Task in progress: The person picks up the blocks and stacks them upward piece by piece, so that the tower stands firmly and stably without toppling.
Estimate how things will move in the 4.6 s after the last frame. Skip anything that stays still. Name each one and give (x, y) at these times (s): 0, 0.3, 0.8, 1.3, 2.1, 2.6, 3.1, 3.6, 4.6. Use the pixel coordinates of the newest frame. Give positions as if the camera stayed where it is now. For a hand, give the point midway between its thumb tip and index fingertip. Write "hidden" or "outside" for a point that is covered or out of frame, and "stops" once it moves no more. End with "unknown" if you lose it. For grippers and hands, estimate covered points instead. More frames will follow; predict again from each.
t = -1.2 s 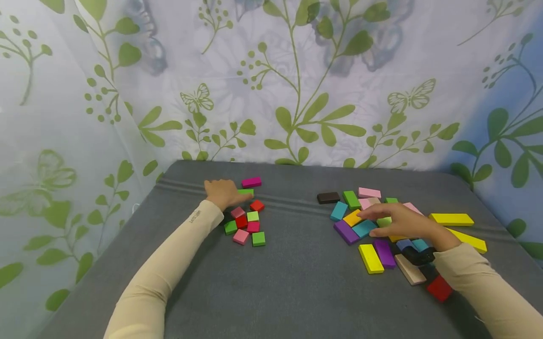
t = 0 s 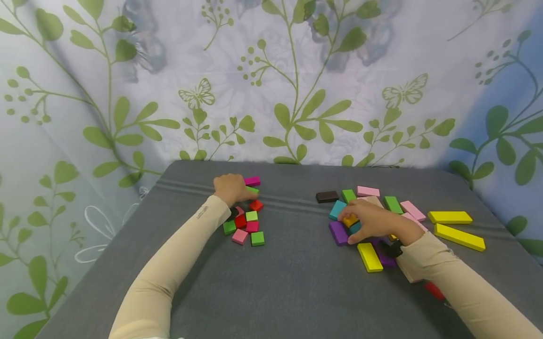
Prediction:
green rectangular block: (253, 191) (268, 196) (284, 223) stops
purple rectangular block: (339, 233) (331, 232) (313, 229) (297, 228) stops
magenta rectangular block: (252, 181) (252, 181) (252, 181) (252, 181) (252, 181) (252, 181) (252, 181) (257, 175) (265, 179)
left hand: (253, 197) (266, 206) (285, 226) (285, 229) (284, 231) (282, 213) (258, 176) (257, 181) (267, 175)
right hand: (347, 234) (338, 235) (321, 230) (306, 231) (303, 232) (316, 221) (345, 203) (347, 209) (343, 209)

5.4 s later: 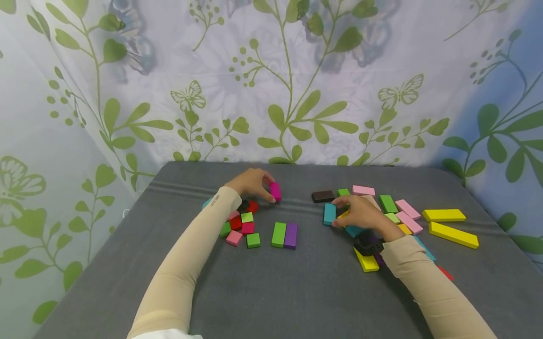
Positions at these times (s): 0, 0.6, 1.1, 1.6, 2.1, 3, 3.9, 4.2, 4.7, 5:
magenta rectangular block: (276, 191) (298, 218) (305, 236) stops
teal rectangular block: (329, 214) (325, 227) (321, 237) (315, 239) stops
yellow rectangular block: (367, 261) (367, 261) (367, 261) (367, 261) (367, 261) (364, 263) (337, 240) (324, 212) (305, 210) (301, 210)
left hand: (278, 192) (301, 220) (307, 238) (305, 239) (304, 236) (278, 215) (277, 232) stops
right hand: (337, 215) (332, 231) (327, 241) (321, 243) (326, 236) (370, 264) (352, 244) (336, 221) (316, 217) (311, 214)

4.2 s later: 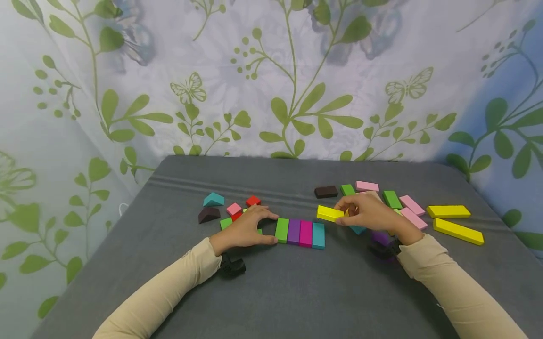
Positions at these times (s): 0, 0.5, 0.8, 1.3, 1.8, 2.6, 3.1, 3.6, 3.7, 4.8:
yellow rectangular block: (330, 214) (309, 211) (305, 210) (293, 213) stops
dark brown rectangular block: (326, 191) (326, 191) (326, 191) (326, 191) (326, 191) (326, 191) (325, 193) (325, 196) (325, 198) (314, 214)
right hand: (340, 220) (319, 214) (314, 212) (305, 214) (302, 216) (340, 189) (339, 192) (339, 198) (339, 200) (328, 216)

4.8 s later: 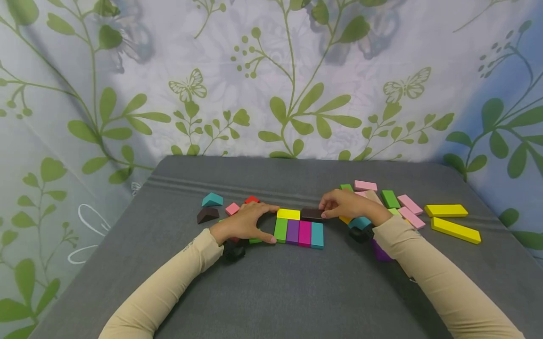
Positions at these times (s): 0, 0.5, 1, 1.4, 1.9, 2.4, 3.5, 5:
purple rectangular block: (381, 251) (381, 251) (381, 251) (381, 251) (382, 243) (356, 250) (312, 256) (283, 248)
right hand: (326, 216) (323, 220) (330, 212) (358, 222) (381, 239) (366, 248) (327, 259) (298, 255)

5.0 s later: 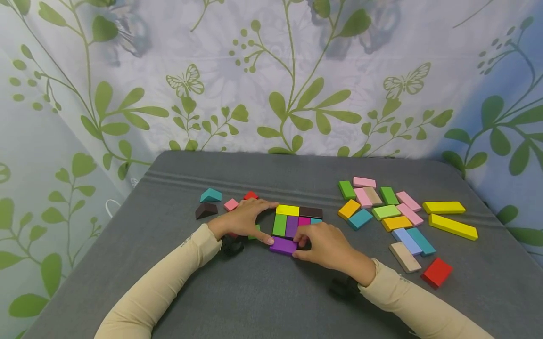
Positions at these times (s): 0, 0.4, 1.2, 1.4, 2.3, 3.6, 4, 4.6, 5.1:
teal rectangular block: (361, 218) (361, 218) (361, 218) (361, 218) (360, 220) (335, 250) (324, 249) (312, 247) (311, 247)
right hand: (299, 253) (300, 249) (339, 222) (353, 212) (371, 218) (350, 251) (342, 250) (330, 252) (330, 251)

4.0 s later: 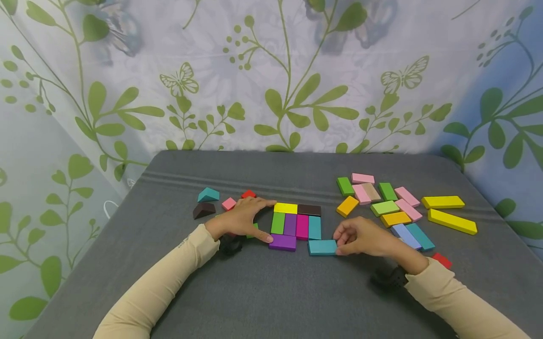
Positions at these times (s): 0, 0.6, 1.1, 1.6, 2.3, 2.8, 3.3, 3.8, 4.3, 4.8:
teal rectangular block: (322, 248) (310, 246) stops
orange rectangular block: (347, 206) (347, 206) (347, 206) (347, 206) (346, 207) (342, 206) (330, 203) (310, 213) (294, 218) (285, 222)
right hand: (340, 249) (328, 250) (328, 249) (350, 208) (355, 211) (350, 208) (338, 204) (319, 215) (301, 219) (293, 222)

